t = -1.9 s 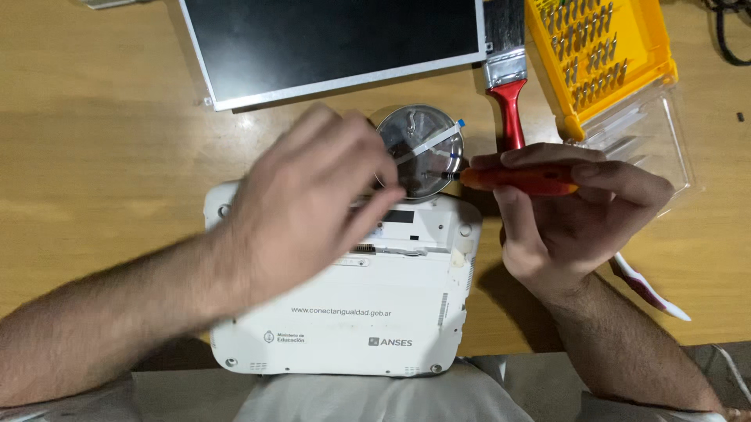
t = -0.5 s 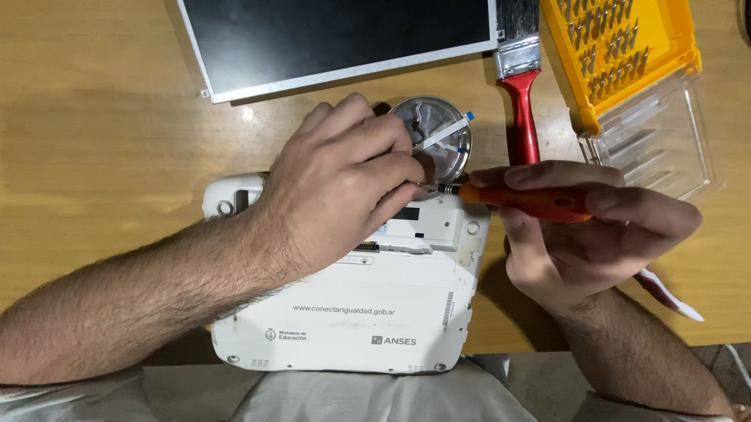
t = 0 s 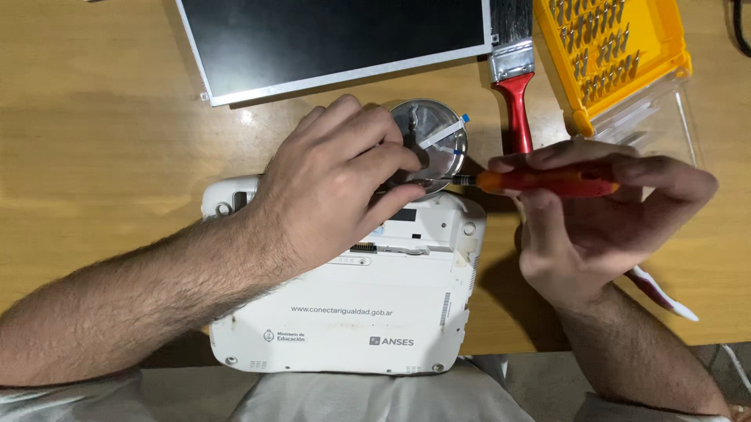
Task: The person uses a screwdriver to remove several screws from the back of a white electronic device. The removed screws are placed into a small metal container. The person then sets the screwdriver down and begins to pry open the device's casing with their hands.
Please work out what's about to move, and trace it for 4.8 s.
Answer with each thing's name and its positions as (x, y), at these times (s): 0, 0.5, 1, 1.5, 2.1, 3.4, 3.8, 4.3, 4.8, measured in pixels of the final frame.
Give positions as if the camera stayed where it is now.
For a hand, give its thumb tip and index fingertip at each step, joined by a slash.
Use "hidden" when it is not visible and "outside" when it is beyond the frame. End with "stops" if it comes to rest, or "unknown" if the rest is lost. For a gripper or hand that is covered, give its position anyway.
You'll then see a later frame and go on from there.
red and orange screwdriver: (535, 182) (586, 169) (608, 238) (548, 389) (538, 400) (533, 393) (530, 396) (524, 393) (521, 391)
white netbook body: (344, 278) (344, 278) (344, 278) (344, 278) (351, 270) (355, 273) (358, 277) (360, 280) (361, 282)
small silver screw: (412, 181) (475, 210) (480, 287) (480, 374) (464, 364) (472, 356) stops
left hand: (424, 191)/(412, 161) (421, 209)/(399, 187) (397, 180)/(380, 171) (427, 351)/(444, 353) (461, 365)/(443, 354) (452, 357)/(437, 366) stops
right hand: (539, 170)/(623, 170) (616, 164)/(657, 140) (587, 249)/(585, 245) (524, 372)/(614, 412) (506, 397)/outside (497, 384)/(573, 417) (495, 388)/outside (489, 382)/outside (486, 381)/outside

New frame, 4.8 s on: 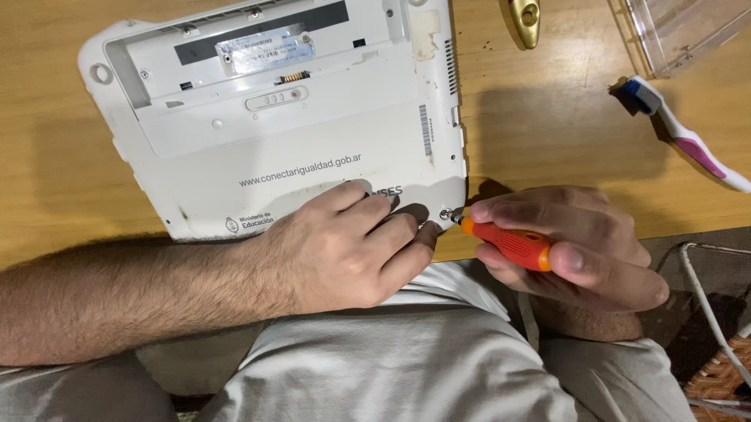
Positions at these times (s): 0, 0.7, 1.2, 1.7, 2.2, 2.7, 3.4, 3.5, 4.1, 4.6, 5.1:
red and orange screwdriver: (508, 240) (507, 240) (501, 238) (496, 238) (486, 236) (471, 243) (476, 234) (473, 239) (479, 231) (483, 237) (479, 228)
left hand: (428, 227)/(409, 242) (426, 224)/(410, 240) (430, 225)/(410, 242) (426, 223)/(411, 238) (400, 219)/(444, 171) (443, 222)/(544, 146) (468, 244)/(547, 154) (463, 234)/(552, 136) (475, 236)/(552, 134) (484, 252)/(538, 140) (440, 204)/(486, 192)
right hand: (470, 251)/(561, 255) (469, 247)/(556, 252) (467, 240)/(550, 244) (463, 248)/(539, 258) (466, 250)/(507, 256) (452, 247)/(489, 254) (469, 255)/(504, 255) (486, 251)/(506, 262) (460, 256)/(513, 255) (460, 269)/(517, 257) (453, 284)/(472, 261)

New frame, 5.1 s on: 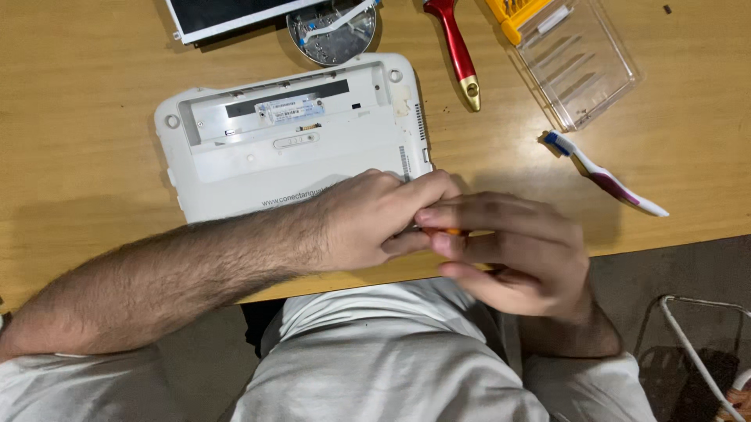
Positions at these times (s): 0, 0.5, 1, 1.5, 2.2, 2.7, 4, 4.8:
red and orange screwdriver: (447, 233) (443, 236) (442, 240) (443, 238) (441, 238) (438, 234) (435, 236) (478, 214)
white netbook body: (302, 164) (302, 164) (302, 164) (302, 165) (302, 166) (300, 165) (300, 166) (285, 159)
left hand: (419, 225)/(452, 210) (441, 253)/(443, 238) (445, 266)/(446, 235) (412, 240)/(451, 195) (411, 260)/(440, 196) (410, 258)/(439, 199) (410, 256)/(432, 201) (369, 246)/(333, 126)
right hand: (430, 269)/(442, 249) (443, 259)/(463, 253) (432, 265)/(459, 254) (447, 249)/(458, 250) (445, 248)/(463, 252) (435, 246)/(444, 239) (430, 244)/(435, 244) (469, 230)/(501, 187)

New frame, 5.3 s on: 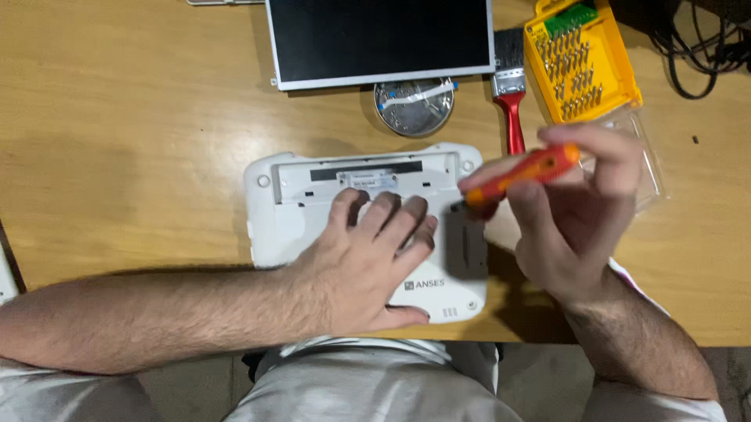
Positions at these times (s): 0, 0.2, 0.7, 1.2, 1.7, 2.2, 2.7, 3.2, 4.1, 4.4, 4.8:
red and orange screwdriver: (519, 176) (479, 101) (463, 104) (456, 110) (465, 101) (445, 112) (446, 100) (437, 105) (452, 110) (469, 93) (478, 118)
small silver screw: hidden hidden hidden hidden hidden hidden hidden hidden hidden (398, 95) (398, 147)
left hand: (426, 321)/(424, 223) (429, 328)/(430, 234) (420, 324)/(436, 235) (420, 323)/(438, 230) (422, 321)/(439, 230) (421, 318)/(437, 232) (422, 315)/(435, 231) (422, 314)/(434, 232) (421, 316)/(434, 235) (423, 315)/(438, 233) (396, 172)/(382, 131)
right hand: (525, 173)/(544, 141) (469, 109)/(503, 63) (451, 114)/(478, 87) (444, 121)/(470, 93) (450, 112)/(479, 86) (431, 124)/(450, 90) (441, 114)/(448, 89) (433, 113)/(434, 98) (444, 122)/(466, 97) (464, 96)/(482, 76) (486, 109)/(495, 92)

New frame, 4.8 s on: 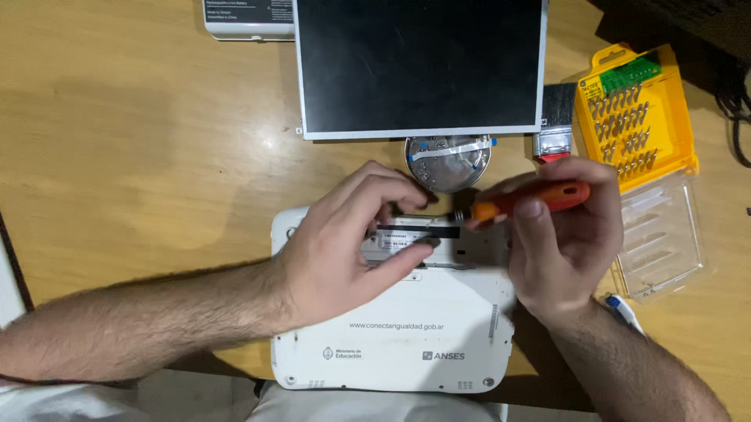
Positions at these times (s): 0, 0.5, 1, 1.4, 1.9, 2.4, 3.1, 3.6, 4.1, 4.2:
red and orange screwdriver: (522, 200) (514, 212) (529, 209) (521, 216) (517, 219) (527, 228) (518, 243) (516, 262) stops
small silver screw: (429, 218) (423, 238) (428, 237) (426, 237) (424, 240) (424, 248) stops
left hand: (426, 246)/(415, 204) (430, 247)/(428, 230) (428, 242)/(431, 234) (426, 242)/(433, 229) (430, 247)/(428, 235) (431, 249)/(413, 249) stops
right hand: (532, 193)/(545, 175) (516, 211)/(534, 191) (536, 208)/(557, 183) (524, 215)/(552, 193) (520, 216)/(545, 198) (520, 231)/(556, 203) (507, 264)/(556, 222) (487, 276)/(555, 232) (486, 284)/(577, 232) (487, 279)/(572, 227)

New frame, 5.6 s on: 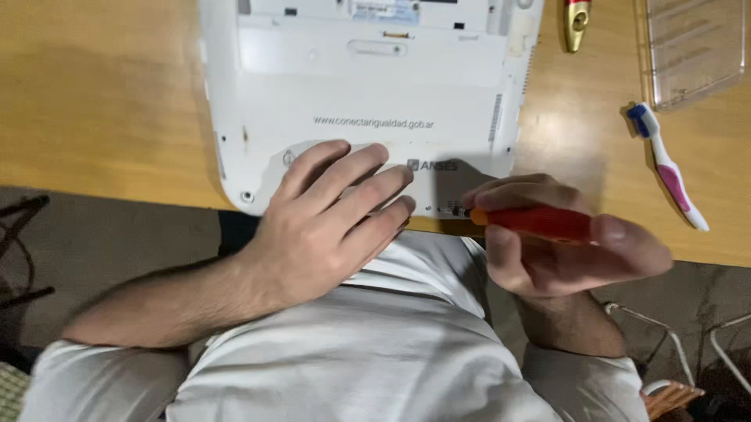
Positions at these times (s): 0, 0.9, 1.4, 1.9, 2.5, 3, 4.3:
red and orange screwdriver: (527, 222) (537, 234) (530, 235) (503, 243) (489, 245) (483, 233) (445, 239)
small silver screw: (429, 210) (445, 218) (442, 217) (429, 212) (430, 214) (432, 214) hidden
left hand: (406, 207)/(402, 207) (445, 202)/(433, 209) (450, 209)/(433, 206) (441, 219)/(423, 192) (436, 219)/(422, 188) (440, 220)/(422, 191) (440, 234)/(464, 216)
right hand: (493, 223)/(513, 227) (510, 220)/(602, 246) (492, 233)/(595, 256) (518, 256)/(468, 216) (453, 224)/(539, 271) (454, 217)/(531, 265) (446, 250)/(467, 251)

